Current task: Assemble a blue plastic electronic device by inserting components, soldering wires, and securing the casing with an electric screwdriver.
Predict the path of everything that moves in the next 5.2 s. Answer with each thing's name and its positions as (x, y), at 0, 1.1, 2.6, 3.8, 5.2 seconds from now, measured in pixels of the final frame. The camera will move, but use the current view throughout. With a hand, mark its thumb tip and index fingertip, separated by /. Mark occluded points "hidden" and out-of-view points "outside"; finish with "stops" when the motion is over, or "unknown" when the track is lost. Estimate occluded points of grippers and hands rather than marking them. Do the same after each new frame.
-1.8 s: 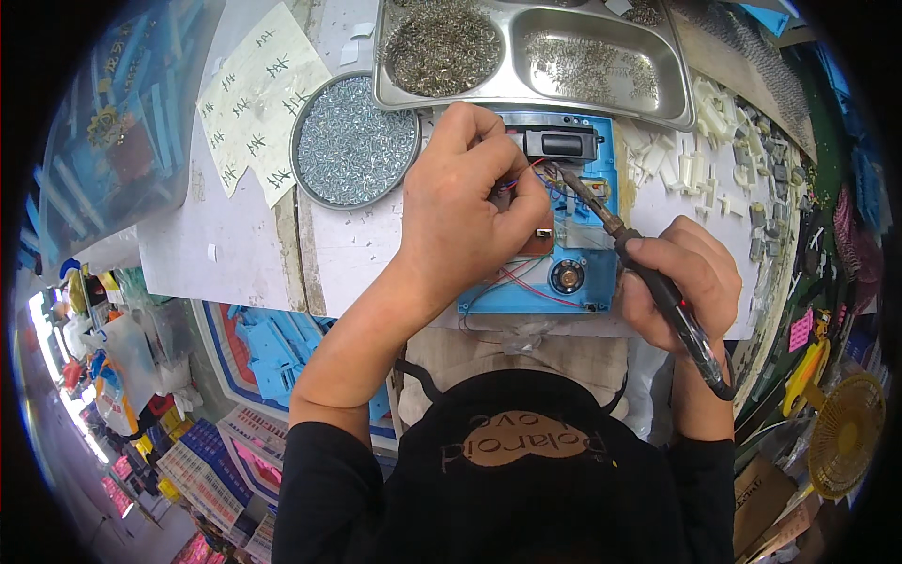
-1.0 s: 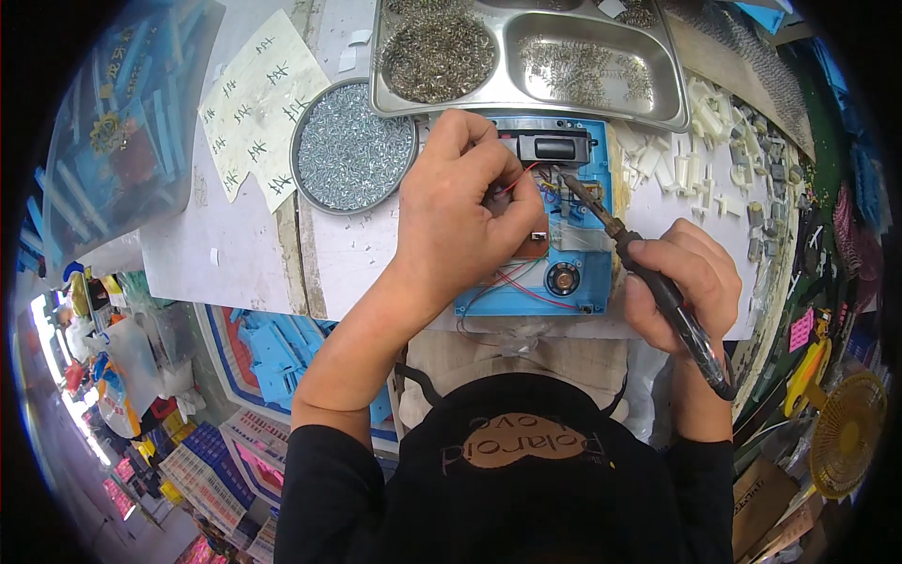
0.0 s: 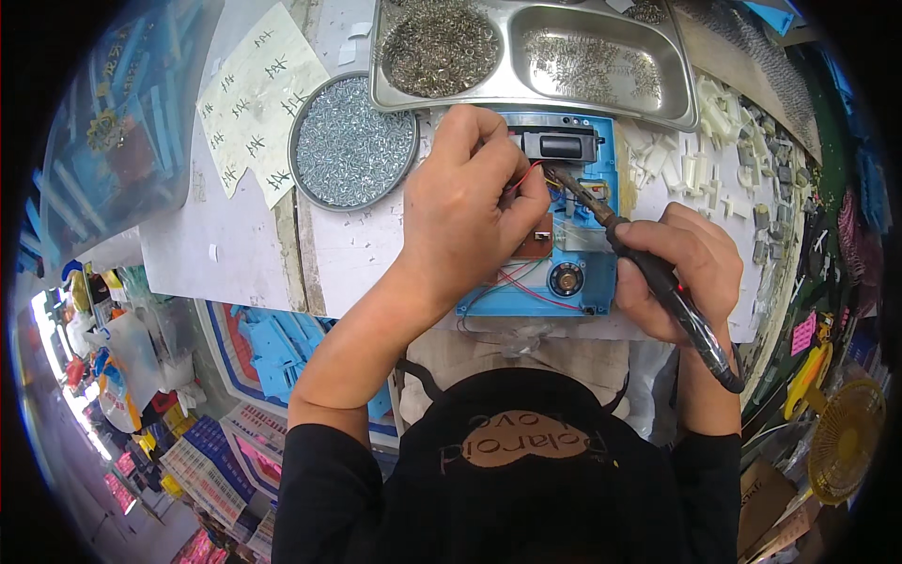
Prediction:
black soldering iron: (653, 271) (652, 271) (683, 285) (636, 222) (691, 338)
left hand: (528, 173)/(517, 174) (530, 174)/(513, 173) (524, 173)/(513, 172) (567, 221)/(558, 211) (545, 254)/(560, 245)
right hand: (624, 254)/(626, 225) (625, 256)/(628, 226) (654, 268)/(669, 239) (602, 221)/(617, 159) (667, 331)/(668, 309)

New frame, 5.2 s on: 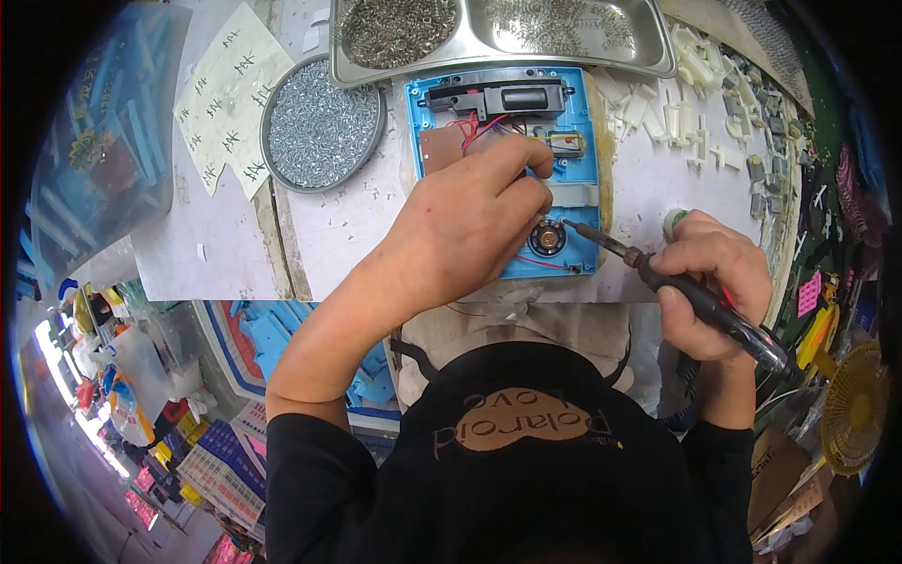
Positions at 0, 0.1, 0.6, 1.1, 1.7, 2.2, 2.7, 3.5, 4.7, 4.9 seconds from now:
black soldering iron: (688, 292) (688, 290) (672, 284) (704, 293) (684, 288) (677, 286) (718, 297) (862, 279) hidden hidden
left hand: (524, 216)/(537, 203) (524, 215)/(537, 202) (526, 216)/(537, 204) (525, 216)/(535, 204) (522, 224)/(536, 213) (521, 226)/(533, 214) (520, 225)/(533, 214) (477, 222)/(509, 206) (524, 168)/(546, 143) (519, 169)/(541, 142)
right hand: (661, 287)/(658, 262) (661, 286)/(659, 261) (641, 281)/(635, 252) (677, 289)/(678, 258) (660, 285)/(656, 259) (650, 284)/(645, 255) (692, 295)/(696, 262) (867, 273)/(867, 267) (574, 143)/(597, 140) (573, 140)/(591, 138)

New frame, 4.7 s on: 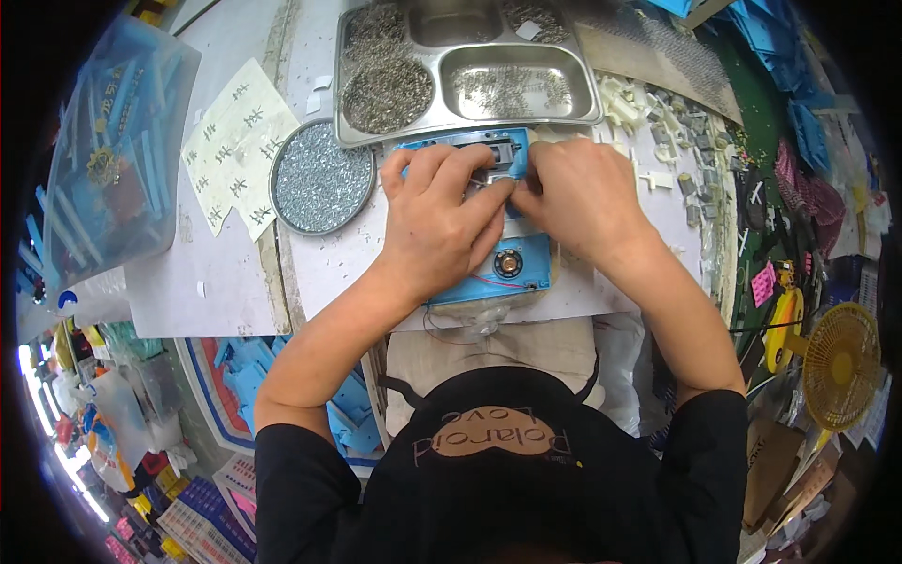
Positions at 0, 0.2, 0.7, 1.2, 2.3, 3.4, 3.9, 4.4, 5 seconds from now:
blue plastic casing cover: hidden hidden hidden hidden (272, 139) (472, 214) stops
left hand: (487, 211)/(502, 189) (483, 212)/(499, 189) (487, 211)/(496, 188) (494, 176)/(499, 156) (266, 186)/(287, 140) (448, 243)/(405, 173) (433, 255)/(398, 206) (447, 303)/(403, 232) (444, 314)/(416, 241)
right hand: (525, 188)/(544, 183) (524, 185)/(539, 183) (556, 191)/(558, 169) outside (515, 174)/(525, 159) (534, 250)/(534, 191) (542, 275)/(515, 202) (544, 278)/(516, 203) (550, 278)/(511, 206)

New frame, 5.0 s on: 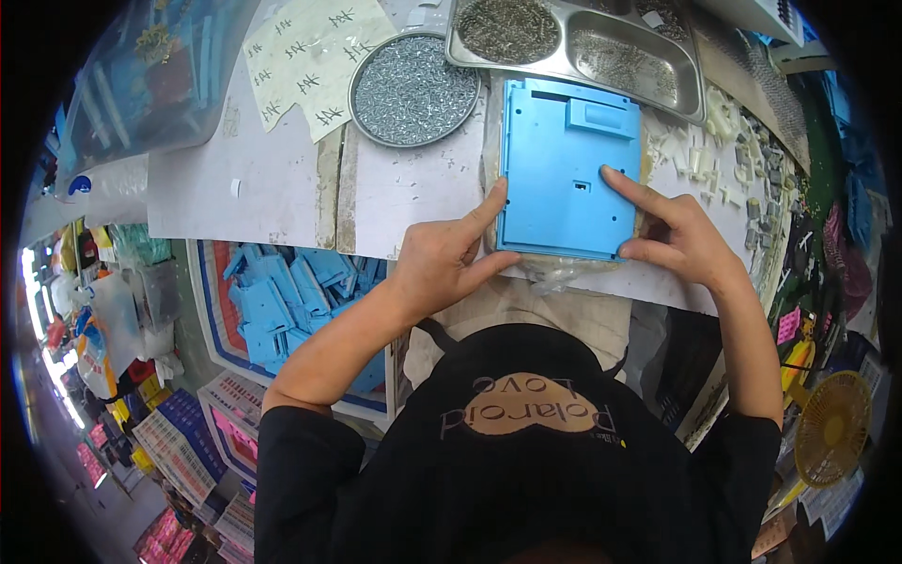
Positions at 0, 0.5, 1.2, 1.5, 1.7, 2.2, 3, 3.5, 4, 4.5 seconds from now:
left hand: (508, 262)/(500, 179) (405, 125)/(399, 117) (413, 107)/(406, 104) (426, 105)/(421, 105) (476, 118)/(469, 115) (513, 112)/(497, 114) (401, 88)/(385, 94) (387, 97)/(374, 105) (461, 141)/(449, 147) (603, 173)/(617, 165)
right hand: (622, 254)/(605, 173) (616, 211)/(594, 168) (452, 49)/(451, 43) (639, 83)/(641, 75) (642, 84)/(642, 74) (680, 88)/(670, 75) (632, 102)/(633, 94) (434, 95)/(435, 88) (420, 58)/(427, 54) (651, 68)/(659, 65)

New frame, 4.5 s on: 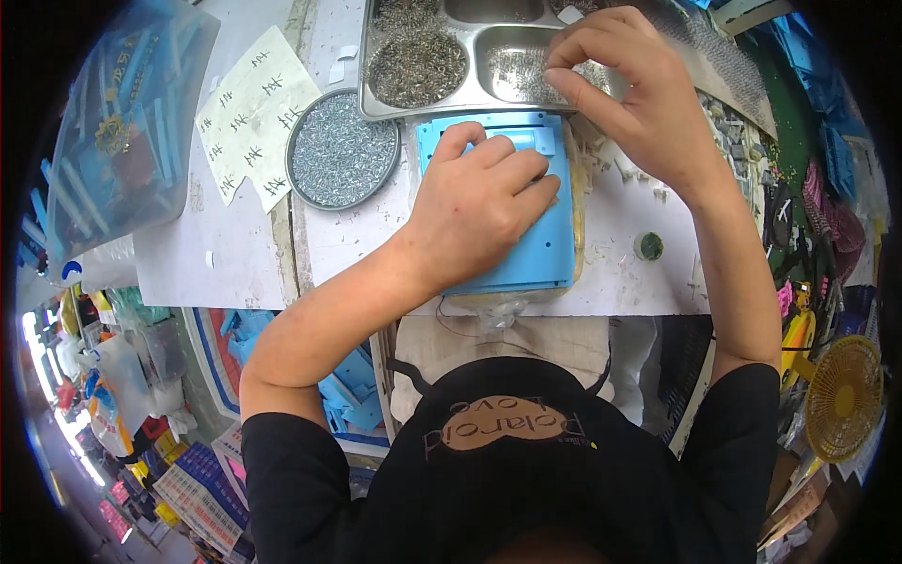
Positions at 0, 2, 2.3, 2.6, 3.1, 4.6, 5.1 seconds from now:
gray electric screwdriver: hidden hidden outside (746, 277) (717, 276) (729, 220) (708, 60)
left hand: (535, 197)/(548, 187) (359, 188)/(354, 184) (472, 243)/(475, 234) (507, 255)/(501, 248) (506, 253)/(492, 252) (500, 259)/(484, 265) (499, 263)/(478, 271)
right hand: (557, 76)/(566, 69) (608, 81)/(617, 60) outside (717, 346)/(653, 146) (653, 354)/(606, 178) (580, 204)/(617, 188) (567, 62)/(589, 62)

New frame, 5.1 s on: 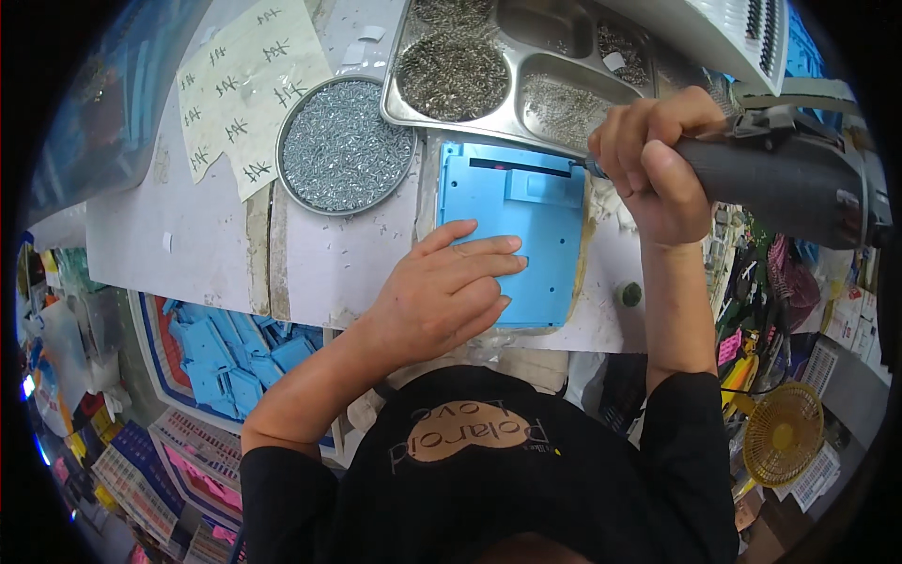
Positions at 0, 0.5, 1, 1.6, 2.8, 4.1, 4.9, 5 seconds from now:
gray electric screwdriver: (754, 176) (758, 313) (694, 284) (594, 53) (606, 349) (594, 381) (575, 348) (575, 350)
left hand: (497, 298)/(477, 304) (493, 281)/(509, 273) (439, 228)/(438, 204) (362, 147)/(349, 152) (436, 239)/(432, 233) (430, 272)/(419, 258) (373, 170)/(352, 173) (380, 183)/(358, 185)
right hand: (652, 150)/(659, 147) (757, 399)/(759, 283) (669, 327)/(638, 218) (457, 82)/(481, 79) (527, 335)/(459, 225) (507, 369)/(496, 286) (395, 333)/(444, 296) (396, 331)/(444, 298)

